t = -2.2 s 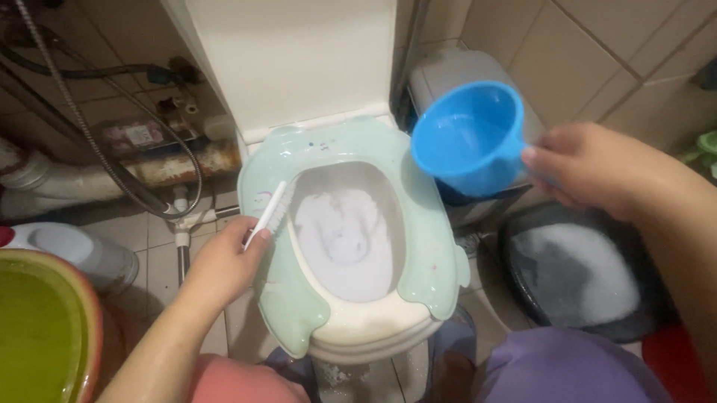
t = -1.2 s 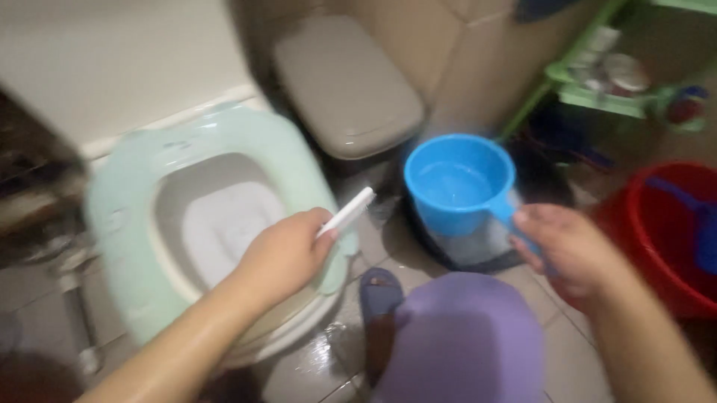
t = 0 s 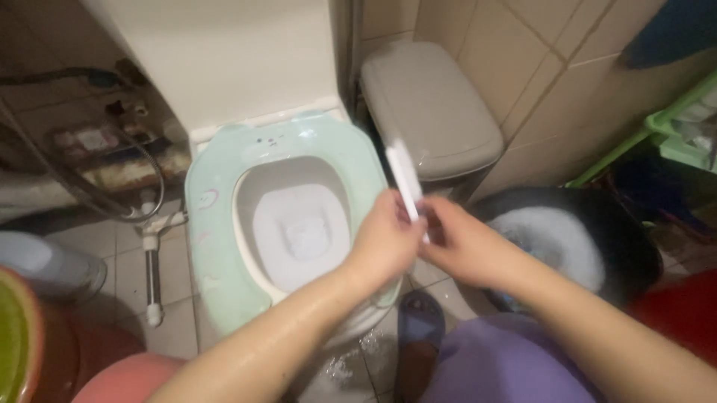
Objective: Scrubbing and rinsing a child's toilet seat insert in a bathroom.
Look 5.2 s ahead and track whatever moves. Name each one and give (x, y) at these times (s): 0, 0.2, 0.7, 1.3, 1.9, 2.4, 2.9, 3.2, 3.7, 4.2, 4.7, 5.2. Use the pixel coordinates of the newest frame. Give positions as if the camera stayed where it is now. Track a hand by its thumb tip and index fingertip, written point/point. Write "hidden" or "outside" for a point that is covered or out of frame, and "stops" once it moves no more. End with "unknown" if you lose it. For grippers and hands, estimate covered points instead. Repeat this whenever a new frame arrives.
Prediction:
white scrub brush: (406, 187) (368, 182) (380, 266) (375, 232) (372, 202) (372, 198) (358, 270) (366, 238) (379, 233) (380, 258) (368, 274) (377, 271)
light blue plastic water dipper: (499, 236) (479, 217) stops
left hand: (425, 224)/(413, 208) (390, 210)/(379, 200) (348, 316)/(353, 287) (346, 322)/(350, 286) (350, 312)/(351, 297) (337, 312)/(353, 289) (340, 316)/(356, 283) (351, 318)/(354, 279) (360, 339)/(351, 290) (334, 250)/(340, 241) (326, 246)/(364, 244) (326, 242)/(364, 242)
right hand: (413, 251)/(408, 215) (391, 230)/(383, 202) (405, 284)/(410, 289) (409, 232)/(404, 231) (395, 229)/(406, 233) (396, 208)/(406, 206) (386, 275)/(393, 275) (396, 243)/(402, 240) (396, 256)/(404, 261) (411, 265)/(412, 271) (403, 290)/(394, 286) (409, 269)/(402, 270)

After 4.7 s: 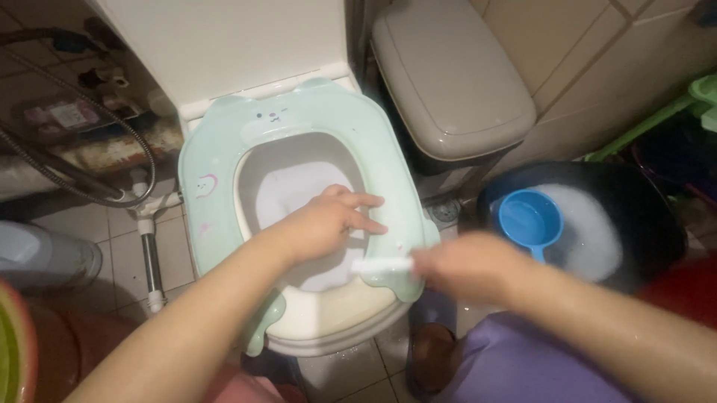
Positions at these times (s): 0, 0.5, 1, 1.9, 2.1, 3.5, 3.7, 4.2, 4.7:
white scrub brush: (389, 265) (400, 262) (422, 277) (420, 177) (404, 174) (373, 154) (370, 178) (374, 157) (374, 166)
left hand: (341, 234)/(384, 233) (342, 231)/(384, 230) (366, 244)/(382, 232) (380, 262)/(383, 235) (380, 262)/(386, 239) (380, 262)/(373, 248) stops
right hand: (429, 283)/(418, 278) (436, 260)/(427, 261) (448, 283)/(451, 276) (437, 203)/(442, 205) (423, 202)/(431, 198) (411, 175)/(410, 178) (395, 177)/(406, 178) (396, 179)/(408, 182) (390, 167)/(406, 172)

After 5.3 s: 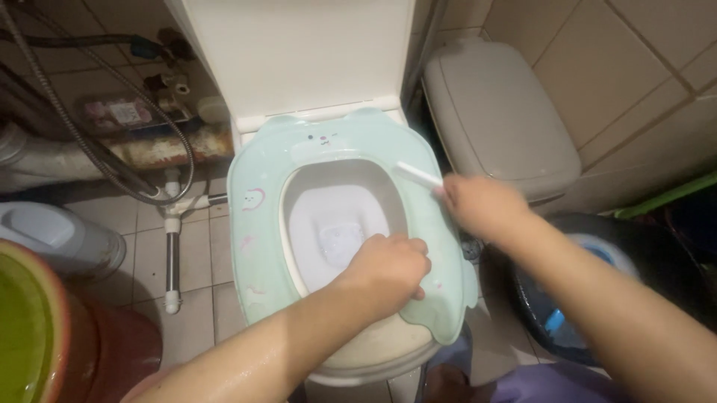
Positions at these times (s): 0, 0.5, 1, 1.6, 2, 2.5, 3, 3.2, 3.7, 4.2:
white scrub brush: (423, 177) (406, 233) (420, 175) (419, 207) (427, 204) (395, 162) (301, 195) (327, 159) (283, 238) (285, 264)
left hand: (419, 294)/(409, 279) (421, 296)/(414, 281) (418, 299)/(408, 283) (419, 296)/(410, 286) (419, 296)/(414, 284) (271, 179)/(270, 156) (260, 203)/(263, 171) (258, 207)/(263, 173) (247, 203)/(266, 175) (262, 204)/(265, 172)
right hand: (438, 190)/(452, 197) (431, 237)/(440, 239) (436, 201)/(451, 206) (441, 231)/(453, 233) (461, 236)/(466, 234) (406, 187)/(416, 186) (322, 223)/(326, 215) (339, 180)/(346, 184) (316, 255)/(318, 250) (316, 264)/(322, 259)

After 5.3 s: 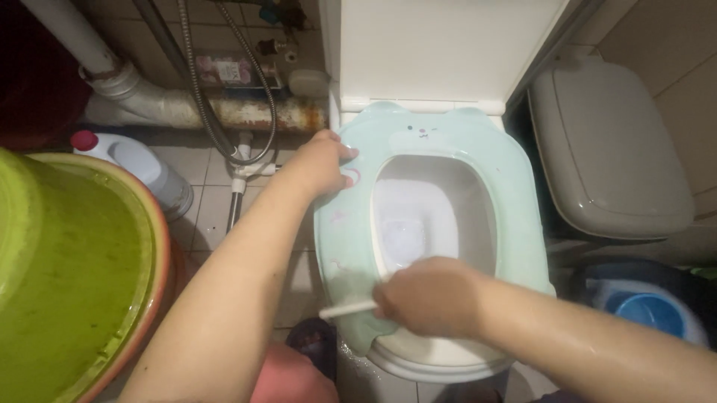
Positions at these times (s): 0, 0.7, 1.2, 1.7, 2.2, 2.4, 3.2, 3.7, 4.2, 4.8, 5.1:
mint green toilet seat insert: (423, 132) (424, 131) (420, 127) (452, 119) (630, 70) outside (426, 133) (431, 126) stops
white scrub brush: (353, 308) (374, 220) (460, 281) (479, 223) outside outside (569, 245) (595, 235) (686, 218) (634, 261) (656, 275)
left hand: (350, 184)/(355, 153) (352, 181)/(355, 151) (344, 178)/(312, 144) (425, 141)/(395, 109) (414, 170)/(400, 159) (443, 163)/(436, 164) (347, 250)/(346, 233) (334, 212)/(304, 179) (705, 257)/(677, 284) (619, 275)/(587, 286) (643, 293)/(611, 303)
right hand: (397, 297)/(395, 291) (394, 234)/(407, 240) (488, 304)/(497, 308) (459, 310)/(471, 223) outside outside (542, 268)/(527, 251) (585, 263)/(573, 259) (679, 274)/(657, 250) (615, 353)/(605, 355) (607, 338)/(598, 340)

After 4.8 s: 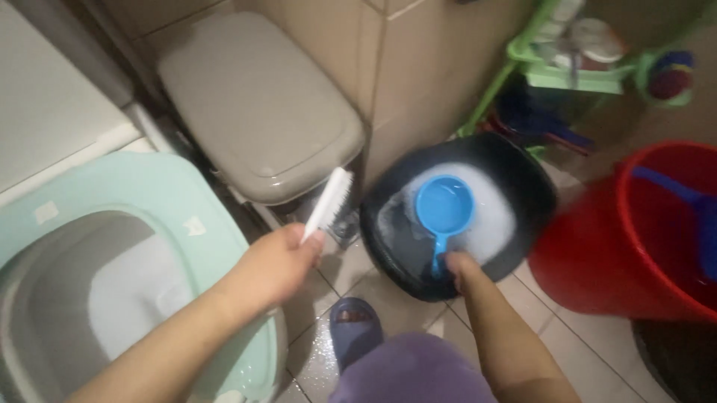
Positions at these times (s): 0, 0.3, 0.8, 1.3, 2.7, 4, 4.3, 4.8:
mint green toilet seat insert: (62, 201) (62, 201) (62, 201) (62, 201) (129, 173) (44, 211) stops
white scrub brush: (327, 207) (347, 210) (284, 218) outside outside (85, 327) (89, 320) (63, 318)
light blue plastic water dipper: (445, 208) (439, 203) (435, 199) (162, 184) outside (228, 330) (202, 308) (112, 195)
left hand: (316, 234)/(309, 258) (339, 239)/(334, 260) (272, 252)/(272, 278) outside outside (107, 380)/(95, 382) (116, 374)/(102, 377) (94, 369)/(76, 377)
right hand: (445, 243)/(443, 247) (435, 234)/(434, 237) (460, 220)/(456, 227) (319, 214)/(309, 204) outside (392, 358)/(388, 319) (358, 343)/(358, 298) (249, 231)/(266, 217)

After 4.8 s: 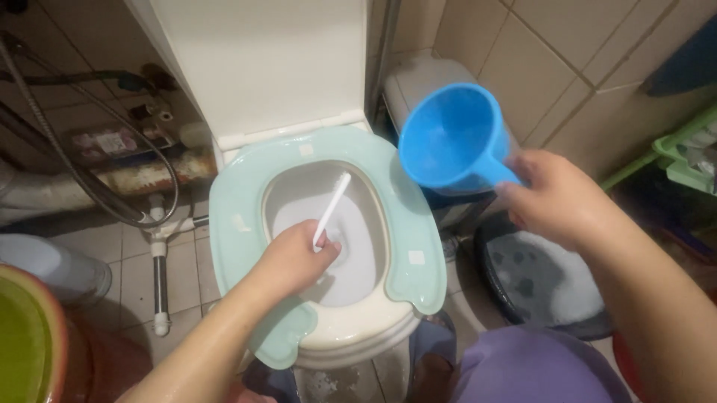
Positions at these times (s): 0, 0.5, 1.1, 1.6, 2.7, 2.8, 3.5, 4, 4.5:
white scrub brush: (332, 209) (335, 206) (493, 227) (472, 224) (266, 271) (272, 271) (283, 264) (293, 320) (284, 249)
light blue plastic water dipper: (457, 140) (464, 126) (562, 262) (518, 276) hidden hidden hidden (482, 255) (482, 255)
left hand: (339, 247)/(320, 249) (344, 241)/(326, 250) (488, 243)/(470, 256) (459, 260)/(456, 260) (248, 269)/(250, 260) (247, 269)/(249, 264) (246, 266)/(250, 257) stops
right hand: (497, 190)/(498, 188) (522, 161)/(516, 151) (585, 292)/(581, 296) (517, 284)/(528, 281) (314, 259)/(291, 252) (315, 263)/(310, 259) (324, 256)/(314, 252) (325, 301)/(317, 296) (313, 246)/(322, 239)

